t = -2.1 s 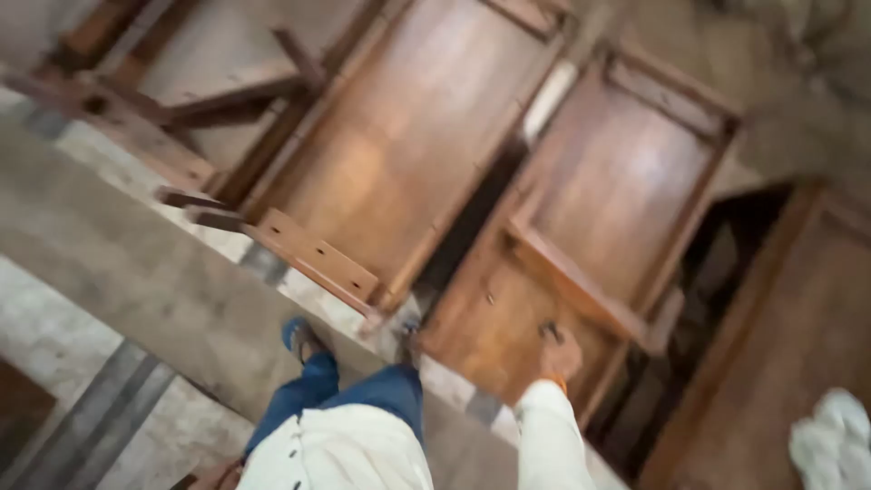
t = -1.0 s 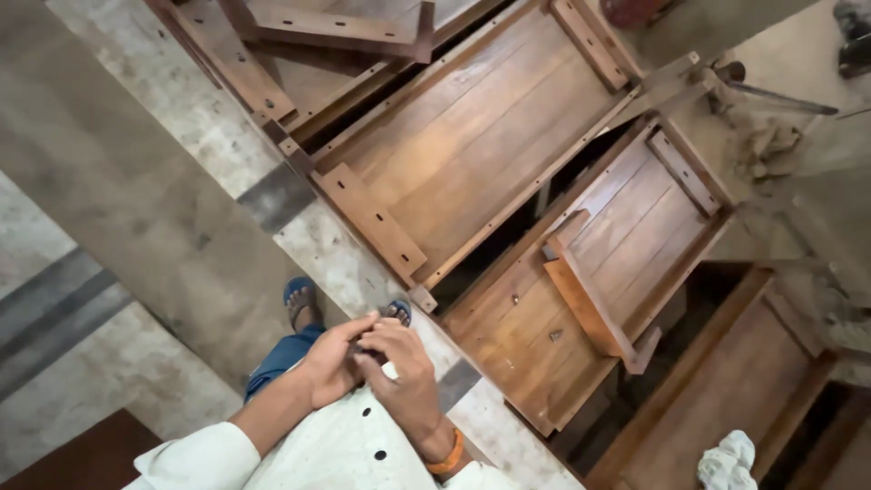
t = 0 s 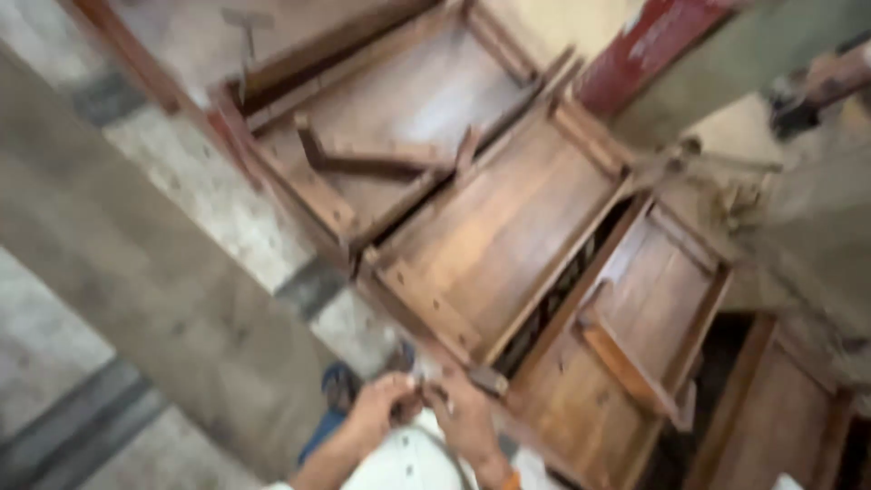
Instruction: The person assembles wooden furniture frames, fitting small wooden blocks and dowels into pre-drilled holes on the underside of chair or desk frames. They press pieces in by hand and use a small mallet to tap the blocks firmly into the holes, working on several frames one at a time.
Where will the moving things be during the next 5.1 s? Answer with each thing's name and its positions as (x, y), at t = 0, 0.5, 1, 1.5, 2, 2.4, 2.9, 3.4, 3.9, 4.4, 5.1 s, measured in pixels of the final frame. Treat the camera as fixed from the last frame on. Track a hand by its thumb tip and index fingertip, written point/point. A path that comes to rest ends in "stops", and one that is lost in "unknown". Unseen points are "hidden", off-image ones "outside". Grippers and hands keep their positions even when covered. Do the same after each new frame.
wooden leg frame with slotted plate: (427, 317) (427, 317) (430, 340) (424, 332) (422, 331) (419, 331) (417, 329) (415, 329) (416, 328) (425, 349) (404, 372)
dark metal bolt: (426, 392) (498, 380) (462, 355) (441, 345) (438, 341) hidden hidden hidden hidden (496, 388) (477, 445)
left hand: (409, 382)/(414, 387) (405, 364)/(406, 369) (425, 354)/(419, 365) (424, 351)/(417, 361) (423, 351)/(417, 360) (423, 352)/(417, 356) (424, 354)/(418, 359) (425, 354)/(420, 359) (426, 354)/(419, 356) (418, 353)/(409, 368) (386, 382)/(383, 401)
right hand: (435, 392)/(435, 382) (492, 380)/(493, 371) (462, 354)/(460, 353) (444, 347)/(444, 345) (442, 343)/(446, 341) (430, 345)/(435, 332) (429, 349)/(436, 339) (435, 345)/(439, 339) (436, 338)/(441, 336) (495, 389)/(500, 388) (474, 443)/(476, 443)

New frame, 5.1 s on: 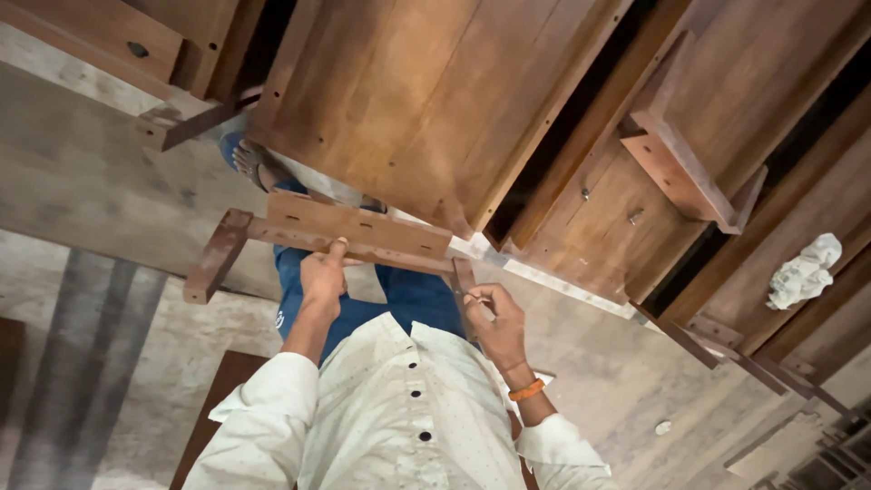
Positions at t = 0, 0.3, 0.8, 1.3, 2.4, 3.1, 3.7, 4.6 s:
wooden leg frame with slotted plate: (357, 240) (361, 236) (364, 207) (366, 186) (371, 184) (360, 184) (369, 187) (368, 188)
dark metal bolt: (474, 298) (476, 297) (486, 285) hidden hidden hidden hidden hidden
left hand: (343, 238)/(348, 260) (345, 236)/(351, 257) (352, 206)/(357, 220) (352, 185)/(352, 192) (273, 168)/(257, 146) (264, 173)/(242, 152) (272, 171)/(252, 149) (273, 167)/(237, 144)
right hand: (469, 298)/(473, 294) (471, 300)/(474, 294) (477, 287)/(481, 283) (535, 290)/(532, 288) (450, 246)/(463, 235) stops

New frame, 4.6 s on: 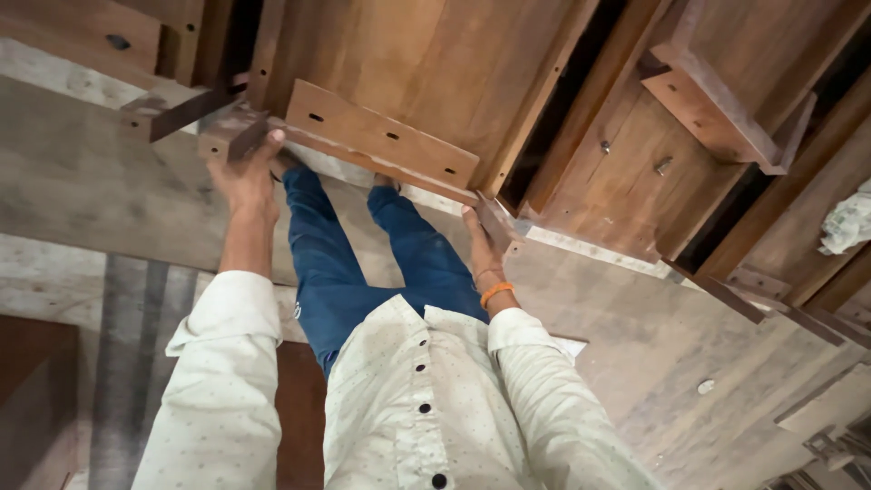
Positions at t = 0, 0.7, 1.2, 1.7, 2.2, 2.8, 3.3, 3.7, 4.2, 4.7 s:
wooden leg frame with slotted plate: (380, 150) (380, 147) (382, 145) (397, 144) (394, 143) (394, 141) stops
dark metal bolt: hidden hidden hidden (473, 214) (449, 135) (421, 133) (424, 127) hidden hidden hidden
left hand: (282, 136)/(244, 115) (286, 136)/(255, 112) (316, 163)/(309, 162) (392, 156)/(395, 175) (398, 156)/(400, 174) (403, 154)/(404, 171) stops
right hand: (468, 209)/(479, 194) (469, 206)/(482, 192) (474, 251)/(476, 249) (462, 221)/(468, 211) (439, 138)/(443, 130) (421, 139)/(415, 129) (426, 141)/(419, 131) (413, 143)/(417, 127) stops

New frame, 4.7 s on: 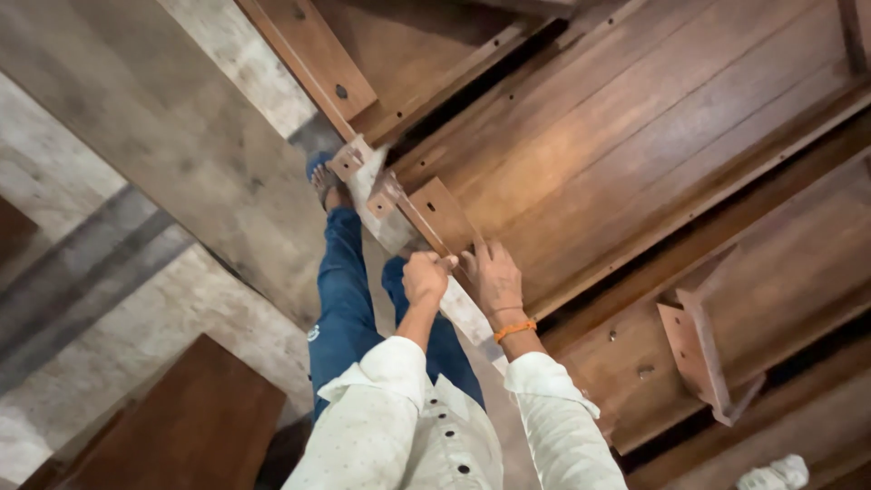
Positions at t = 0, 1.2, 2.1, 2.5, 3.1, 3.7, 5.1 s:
wooden leg frame with slotted plate: (444, 240) (444, 240) (447, 241) (448, 242) (457, 235) (457, 235) (461, 251)
dark metal bolt: hidden hidden hidden hidden (440, 301) (451, 302) (504, 296)
left hand: (454, 258)/(445, 264) (453, 256)/(444, 265) (453, 258)/(445, 265) (454, 257)/(446, 264) (441, 254)/(466, 276) (450, 275)/(458, 280) (470, 279)/(466, 282)
right hand: (467, 255)/(476, 245) (468, 254)/(476, 240) (473, 266)/(474, 244) (472, 266)/(484, 242) (447, 314)/(456, 295) (473, 313)/(473, 301) (508, 299)/(504, 296)

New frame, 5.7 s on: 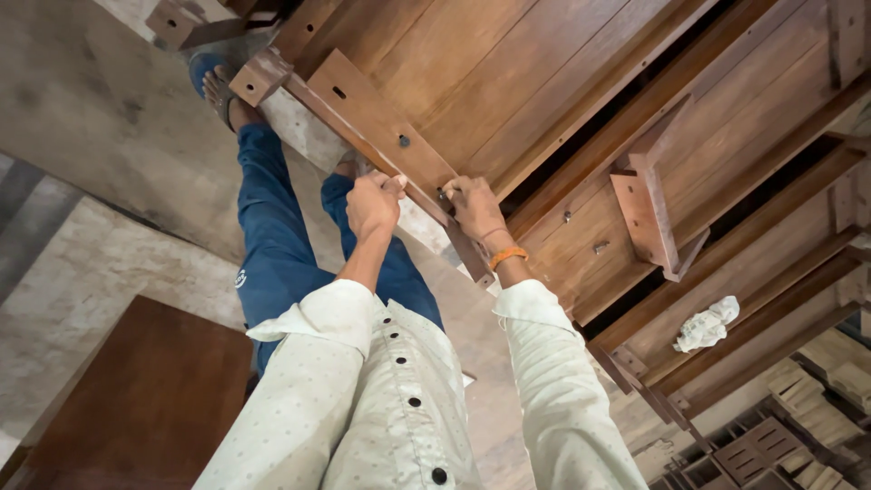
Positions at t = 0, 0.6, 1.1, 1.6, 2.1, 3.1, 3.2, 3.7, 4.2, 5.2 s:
right hand: (450, 191)/(447, 190) (443, 202)/(442, 193) (448, 204)/(443, 194) (448, 210)/(442, 201) stops

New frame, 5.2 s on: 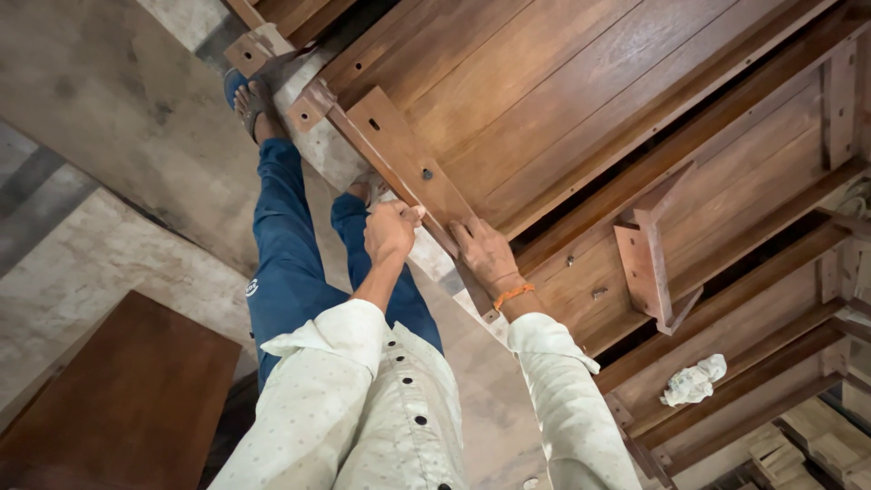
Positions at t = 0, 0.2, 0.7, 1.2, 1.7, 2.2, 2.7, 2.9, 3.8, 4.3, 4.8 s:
wooden leg frame with slotted plate: (408, 178) (408, 178) (406, 177) (409, 177) (409, 179) (413, 180) (412, 181) (411, 180) (407, 165) (407, 165) (397, 155)
dark metal bolt: hidden hidden hidden hidden hidden hidden hidden hidden (397, 236) (418, 153) (374, 104)
left hand: (420, 210)/(416, 213) (419, 210)/(416, 214) (418, 209)/(414, 213) (419, 209)/(415, 213) (420, 211)/(416, 217) (421, 211)/(417, 217) (420, 211)/(416, 216) (419, 211)/(416, 217) (389, 191)/(407, 200) (362, 140)/(345, 124) (367, 125)/(360, 146)
right hand: (458, 241)/(451, 226) (452, 234)/(456, 228) (451, 235)/(455, 230) (452, 234)/(455, 226) (458, 244)/(453, 226) (456, 241)/(455, 230) (452, 236)/(454, 231) (451, 241)/(450, 230) (389, 242)/(390, 225) (403, 153)/(404, 143) (374, 107)/(371, 96)

